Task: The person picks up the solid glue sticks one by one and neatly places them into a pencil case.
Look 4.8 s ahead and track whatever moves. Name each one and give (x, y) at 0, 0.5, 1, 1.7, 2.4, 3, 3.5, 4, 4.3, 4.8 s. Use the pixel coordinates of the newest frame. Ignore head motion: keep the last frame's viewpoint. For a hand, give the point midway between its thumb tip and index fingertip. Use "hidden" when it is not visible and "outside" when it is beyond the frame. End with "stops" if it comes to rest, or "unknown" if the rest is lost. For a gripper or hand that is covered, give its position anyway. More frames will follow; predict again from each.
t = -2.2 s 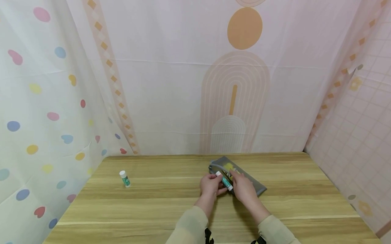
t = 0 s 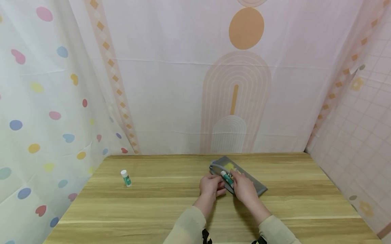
left hand: (211, 177) (209, 178) (206, 175) (202, 174) (192, 171) (182, 171) (171, 170) (159, 169) (153, 168) (139, 167)

